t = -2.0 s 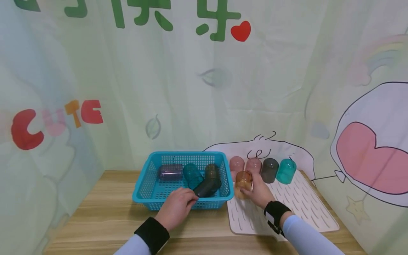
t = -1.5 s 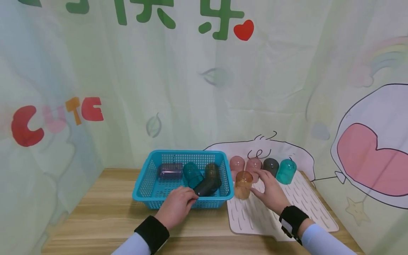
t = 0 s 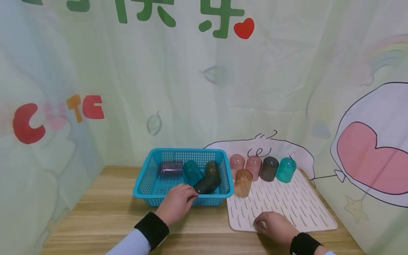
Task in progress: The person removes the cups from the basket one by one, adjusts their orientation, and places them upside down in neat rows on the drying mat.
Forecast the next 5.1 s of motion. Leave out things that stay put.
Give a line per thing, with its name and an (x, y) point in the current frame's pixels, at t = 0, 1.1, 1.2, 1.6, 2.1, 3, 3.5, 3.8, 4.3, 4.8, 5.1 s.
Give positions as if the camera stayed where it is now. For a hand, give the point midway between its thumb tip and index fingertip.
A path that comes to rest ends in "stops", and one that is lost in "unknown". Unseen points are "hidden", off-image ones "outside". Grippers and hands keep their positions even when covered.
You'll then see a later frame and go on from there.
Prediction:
dark gray translucent cup: (207, 184) (207, 184) (207, 184) (210, 183) (210, 183) (204, 182) (202, 178) (201, 177) (203, 182) (210, 188) (212, 191)
left hand: (191, 196) (191, 184) (191, 187) (195, 188) (196, 191) (192, 182) (190, 174) (190, 171) (190, 175) (196, 182) (199, 184)

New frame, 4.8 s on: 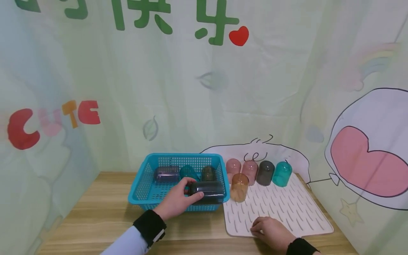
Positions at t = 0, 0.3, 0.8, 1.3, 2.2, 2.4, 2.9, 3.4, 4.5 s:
dark gray translucent cup: (207, 192) (209, 195) (211, 198) (211, 200) (210, 199) (210, 197) (223, 185) (251, 170) (261, 184)
left hand: (192, 186) (195, 189) (197, 191) (199, 192) (199, 191) (196, 188) (189, 199) stops
right hand: (244, 232) (244, 232) (240, 216) (202, 198) (196, 204) (199, 200) (214, 185) (242, 164) (255, 177)

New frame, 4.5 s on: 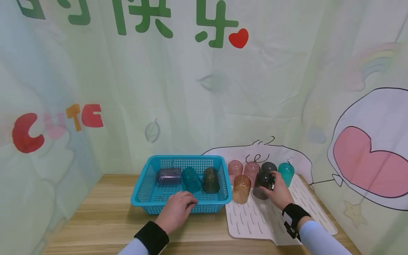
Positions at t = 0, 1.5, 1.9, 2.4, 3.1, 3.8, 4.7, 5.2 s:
right hand: (257, 178) (255, 183) (250, 200) (245, 227) (244, 232) stops

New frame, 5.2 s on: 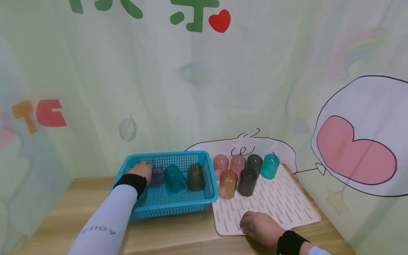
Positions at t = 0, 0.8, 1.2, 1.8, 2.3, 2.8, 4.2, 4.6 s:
pale pink translucent cup: (152, 176) (152, 181) (153, 178) (161, 177) (173, 181) (186, 185) (204, 201) (206, 202)
left hand: (143, 172) (145, 175) (146, 178) (153, 177) (164, 178) (175, 179) (193, 187) (191, 185)
right hand: (232, 229) (232, 229) (233, 229) (233, 230) (233, 230) (233, 230) (217, 198) (190, 207)

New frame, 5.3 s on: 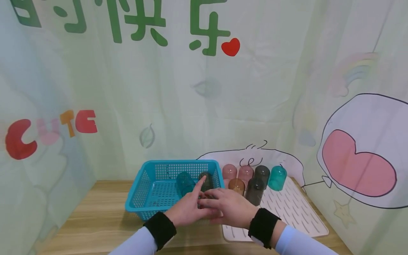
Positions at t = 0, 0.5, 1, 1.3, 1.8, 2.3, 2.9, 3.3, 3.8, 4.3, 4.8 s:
pale pink translucent cup: (211, 203) (215, 201) (239, 180) (255, 171) (271, 168) (279, 178) (272, 191) stops
left hand: (203, 190) (196, 193) (188, 206) stops
right hand: (195, 211) (205, 202) (228, 177) (245, 166) (263, 162) (275, 171) (266, 182) (264, 182) (264, 182) (264, 183) (244, 213)

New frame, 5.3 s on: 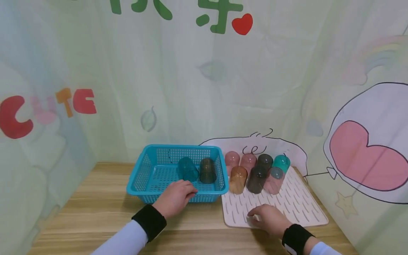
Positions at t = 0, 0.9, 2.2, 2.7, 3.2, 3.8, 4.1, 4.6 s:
teal translucent cup: (188, 169) (188, 169) (189, 172) (189, 172) (189, 171) (189, 166) (191, 162) (192, 159)
left hand: (189, 193) (184, 164) (179, 157) (181, 159) (182, 162) (181, 157) (182, 154) (184, 152)

